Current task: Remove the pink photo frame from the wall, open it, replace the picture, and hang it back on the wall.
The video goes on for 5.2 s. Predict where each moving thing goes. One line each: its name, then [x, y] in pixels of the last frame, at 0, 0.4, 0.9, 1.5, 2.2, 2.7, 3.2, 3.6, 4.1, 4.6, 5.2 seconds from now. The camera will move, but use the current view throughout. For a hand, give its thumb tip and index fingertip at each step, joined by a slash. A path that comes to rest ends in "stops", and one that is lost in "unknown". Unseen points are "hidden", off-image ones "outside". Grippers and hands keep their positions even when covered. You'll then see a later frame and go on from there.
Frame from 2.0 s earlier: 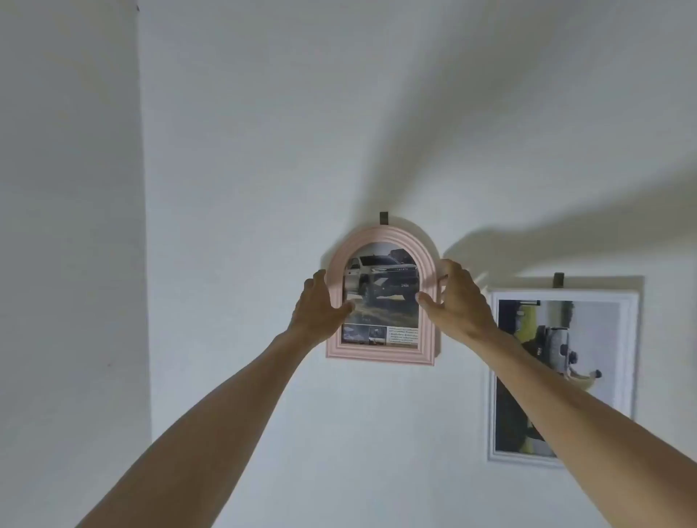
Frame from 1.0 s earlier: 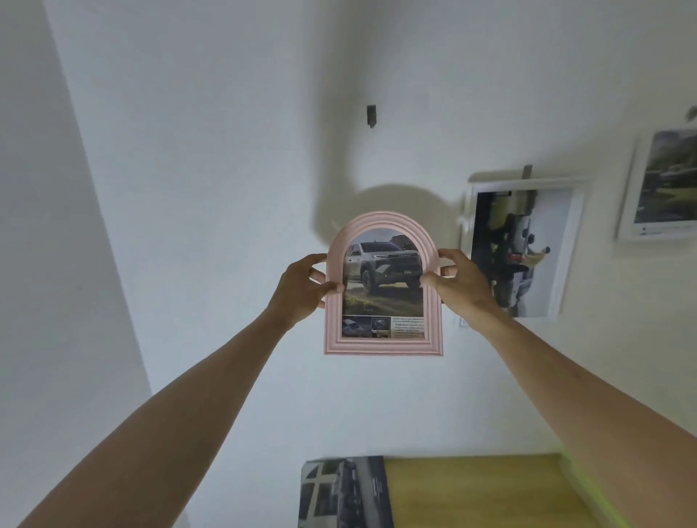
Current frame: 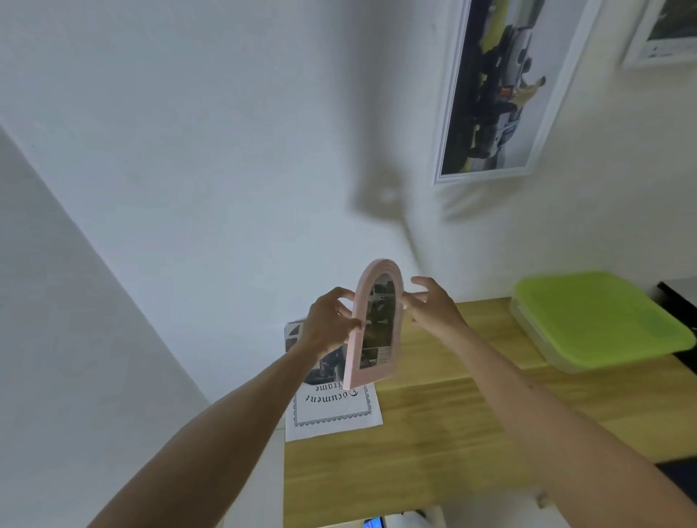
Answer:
pink arched photo frame: [375, 323] [386, 297] [388, 337] [412, 346] [412, 357] [408, 343] [409, 352] [407, 356] [413, 372] stops
brown arched backing board: hidden [384, 294] [388, 337] [413, 346] [415, 356] [410, 339] [416, 345] [446, 345] [487, 349] [495, 349] [497, 346]
arched silver truck picture with dashboard print on reverse: [378, 321] hidden hidden hidden hidden hidden [373, 358] [393, 357] [414, 370] stops
left hand: [364, 329]/[359, 302] [397, 335]/[399, 312] [364, 317]/[348, 279] [387, 335]/[384, 297] [379, 357]/[370, 323] [384, 344]/[366, 325] [378, 373]/[363, 343] [381, 376]/[368, 346] [387, 387]/[375, 358] [391, 387]/[377, 358] [389, 382]/[388, 357]
right hand: [396, 289]/[409, 279] [406, 290]/[413, 274] [440, 302]/[429, 279] [436, 306]/[420, 280] [422, 305]/[413, 298] [445, 335]/[441, 336] [450, 348]/[446, 334] [485, 349]/[477, 327] [525, 353]/[521, 337] [497, 361]/[498, 344] [460, 373]/[450, 368]

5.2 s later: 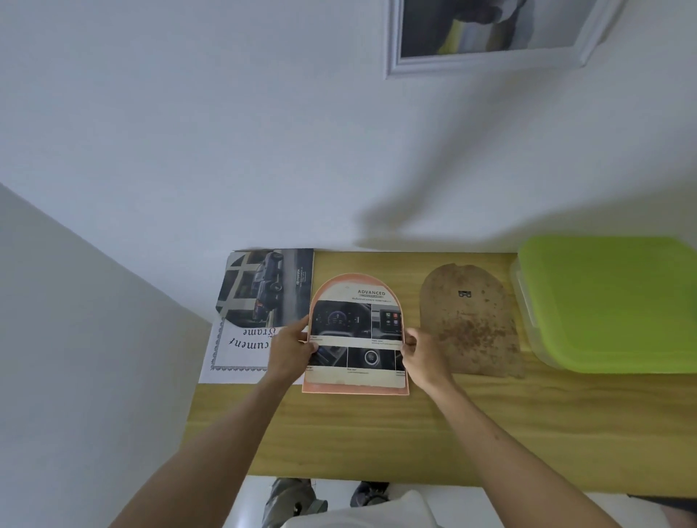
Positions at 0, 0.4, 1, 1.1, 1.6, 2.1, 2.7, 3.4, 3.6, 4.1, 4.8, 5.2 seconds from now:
arched silver truck picture with dashboard print on reverse: [356, 335] [357, 333] [359, 333] [359, 332] [371, 329] [396, 338] [442, 380] [569, 441] [578, 429] [570, 423] [569, 419] [579, 410]
left hand: [312, 347]/[320, 317] [338, 351]/[317, 338] [332, 351]/[317, 330] [331, 350]/[316, 330] [326, 332]/[315, 327] [355, 340]/[351, 330] [398, 385]/[391, 375] [552, 459]/[544, 447] [566, 447]/[544, 423] [587, 467]/[572, 422] [592, 463]/[575, 421] [544, 424]/[510, 390]
right hand: [407, 347]/[399, 337] [389, 348]/[396, 321] [373, 343]/[380, 330] [366, 341]/[383, 323] [390, 337]/[398, 317] [427, 354]/[433, 330] [482, 408]/[490, 370] [642, 477]/[641, 441] [659, 463]/[660, 433] [637, 454]/[631, 419] [638, 450]/[633, 415] [584, 419]/[578, 388]

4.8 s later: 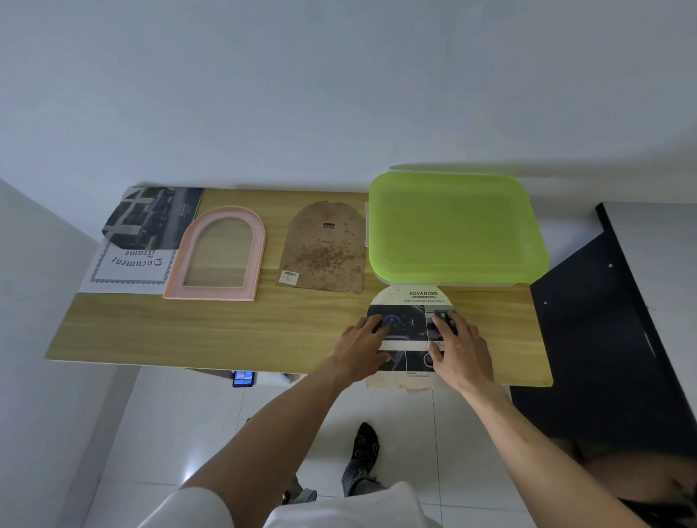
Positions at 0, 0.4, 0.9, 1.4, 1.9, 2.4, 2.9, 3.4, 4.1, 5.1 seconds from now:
arched dark pickup truck picture: [151, 218] [151, 218] [151, 218] [151, 218] [151, 215] [146, 216] [111, 183] [149, 190] [221, 249] [224, 257]
left hand: [388, 353]/[386, 323] [345, 318]/[331, 295] [225, 277]/[214, 263] [132, 246]/[128, 234] [135, 246]/[137, 219] [124, 230]/[133, 230] [80, 190]/[75, 184] [98, 180]/[94, 163] [177, 247]/[179, 238] [183, 260]/[186, 244]
right hand: [433, 346]/[439, 321] [378, 314]/[386, 294] [266, 271]/[272, 254] [162, 241]/[174, 226] [140, 243]/[149, 219] [149, 248]/[149, 237] [133, 195]/[106, 174] [172, 184]/[162, 160] [246, 249]/[248, 235] [241, 258]/[256, 245]

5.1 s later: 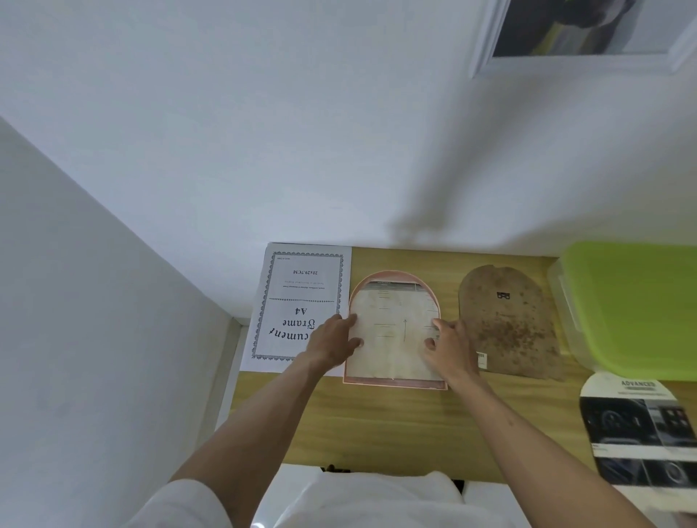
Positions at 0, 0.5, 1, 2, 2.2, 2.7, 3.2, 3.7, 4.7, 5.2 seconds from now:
brown arched backing board: [509, 322] [509, 322] [509, 322] [490, 314] [455, 304] [395, 322] [395, 332] stops
left hand: [361, 338]/[354, 316] [362, 338]/[354, 314] [379, 323]/[364, 301] [474, 321]/[452, 305] [426, 323]/[418, 301] [363, 342]/[353, 318] [357, 352]/[351, 331] [349, 341]/[353, 322] [368, 336]/[381, 278] [359, 348]/[379, 278]
right hand: [431, 339]/[436, 320] [433, 343]/[434, 320] [455, 337]/[455, 314] [526, 331]/[533, 326] [495, 327]/[504, 310] [436, 352]/[448, 322] [433, 362]/[441, 338] [430, 359]/[444, 323] [430, 362]/[405, 285] [430, 361]/[406, 285]

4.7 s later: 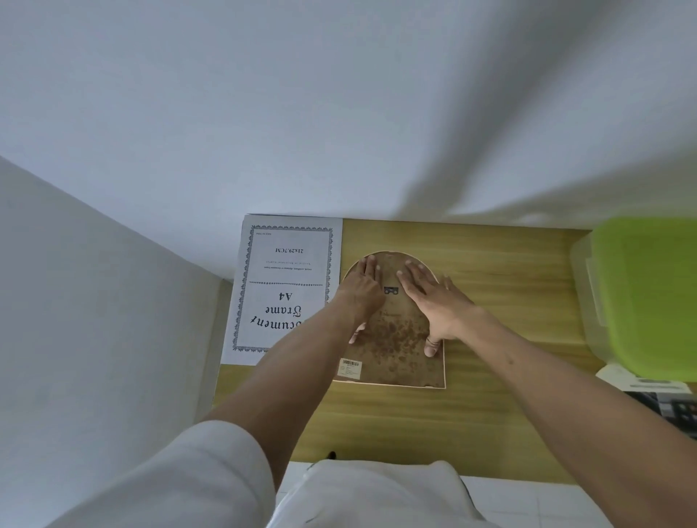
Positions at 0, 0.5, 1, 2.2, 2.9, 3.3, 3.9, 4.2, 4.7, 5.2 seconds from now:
pink arched photo frame: [391, 322] [391, 322] [384, 321] [523, 301] [616, 201] outside hidden hidden hidden hidden
brown arched backing board: [391, 322] [389, 325] [381, 327] [558, 326] hidden hidden hidden hidden hidden hidden
arched dark pickup truck picture: hidden hidden hidden hidden [617, 188] outside hidden hidden hidden hidden
left hand: [359, 326]/[376, 259] [349, 339]/[373, 260] [359, 325]/[355, 305] [532, 301]/[544, 286] [585, 154]/[516, 86] unknown
right hand: [428, 356]/[403, 267] [428, 354]/[404, 268] [418, 352]/[432, 303] [579, 252]/[567, 225] outside unknown

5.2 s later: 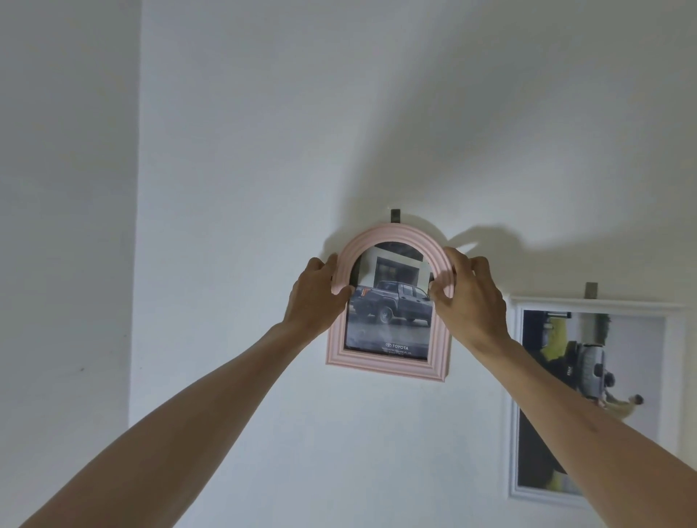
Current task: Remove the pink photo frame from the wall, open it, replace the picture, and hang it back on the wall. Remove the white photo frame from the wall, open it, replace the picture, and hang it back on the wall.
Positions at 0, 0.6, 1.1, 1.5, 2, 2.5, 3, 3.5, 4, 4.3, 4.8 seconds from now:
white rectangular photo frame: [594, 403] [594, 403] [594, 403] [594, 403] [594, 401] [594, 413] outside outside outside outside outside
left hand: [352, 285]/[342, 264] [352, 280]/[329, 252] [369, 277]/[351, 250] [510, 326]/[488, 299] [542, 374]/[516, 364] [540, 392]/[516, 384] outside outside outside outside outside
right hand: [439, 285]/[445, 252] [444, 284]/[452, 261] [471, 282]/[485, 254] [619, 297]/[656, 267] [679, 408]/[684, 379] [689, 419]/[681, 391] outside outside outside outside outside

